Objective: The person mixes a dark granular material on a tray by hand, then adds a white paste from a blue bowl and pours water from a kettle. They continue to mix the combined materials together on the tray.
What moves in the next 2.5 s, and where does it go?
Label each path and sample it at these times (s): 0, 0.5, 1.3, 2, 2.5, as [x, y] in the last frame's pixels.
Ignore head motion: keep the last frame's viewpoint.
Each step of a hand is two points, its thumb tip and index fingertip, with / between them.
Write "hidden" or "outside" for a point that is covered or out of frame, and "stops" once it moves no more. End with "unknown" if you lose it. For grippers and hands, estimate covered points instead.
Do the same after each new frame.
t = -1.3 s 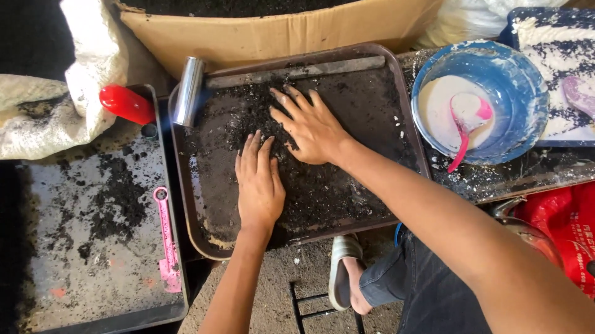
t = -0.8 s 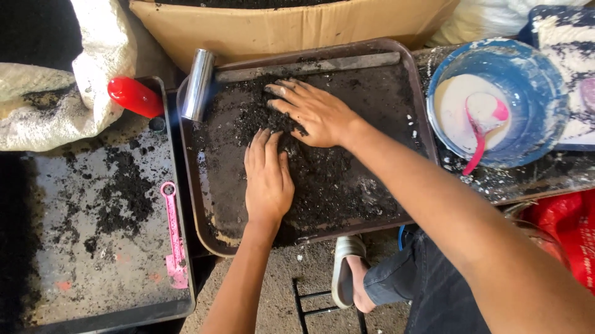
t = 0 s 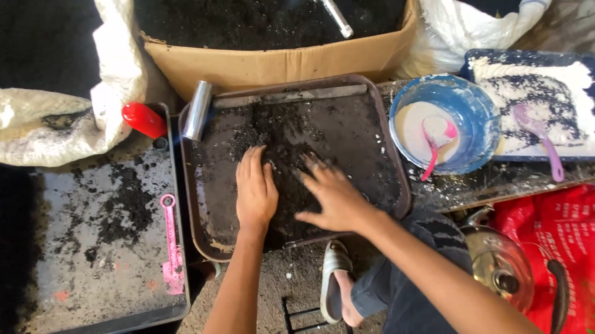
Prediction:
pile of dark granular material: [277, 148] [274, 150] [271, 155] [278, 157] [284, 162]
right hand: [294, 214]/[302, 174] [284, 149]/[285, 131] [278, 136]/[271, 118] [303, 155]/[306, 144] [316, 189]/[307, 168]

